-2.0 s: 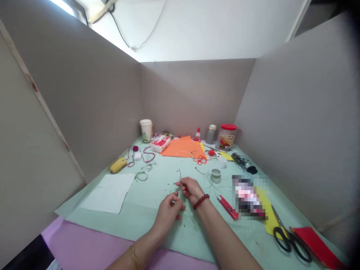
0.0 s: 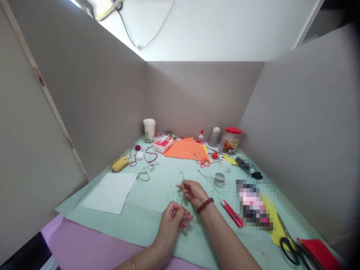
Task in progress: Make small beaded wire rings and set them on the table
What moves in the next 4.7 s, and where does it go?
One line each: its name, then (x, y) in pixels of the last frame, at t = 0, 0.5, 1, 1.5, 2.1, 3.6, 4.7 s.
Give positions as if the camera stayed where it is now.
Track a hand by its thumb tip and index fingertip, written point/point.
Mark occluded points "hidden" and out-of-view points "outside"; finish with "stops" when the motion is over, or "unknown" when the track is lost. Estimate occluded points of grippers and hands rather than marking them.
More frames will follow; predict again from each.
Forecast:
left hand: (185, 205)/(184, 212) (185, 207)/(183, 212) (186, 206)/(185, 213) (184, 203)/(183, 211) (186, 205)/(183, 213) (188, 176)/(182, 181) (188, 177)/(181, 181)
right hand: (183, 183)/(183, 184) (183, 183)/(183, 183) (182, 184)/(183, 183) (183, 184)/(184, 184) (181, 177)/(179, 178) (182, 181)/(183, 180) (183, 183)/(184, 180)

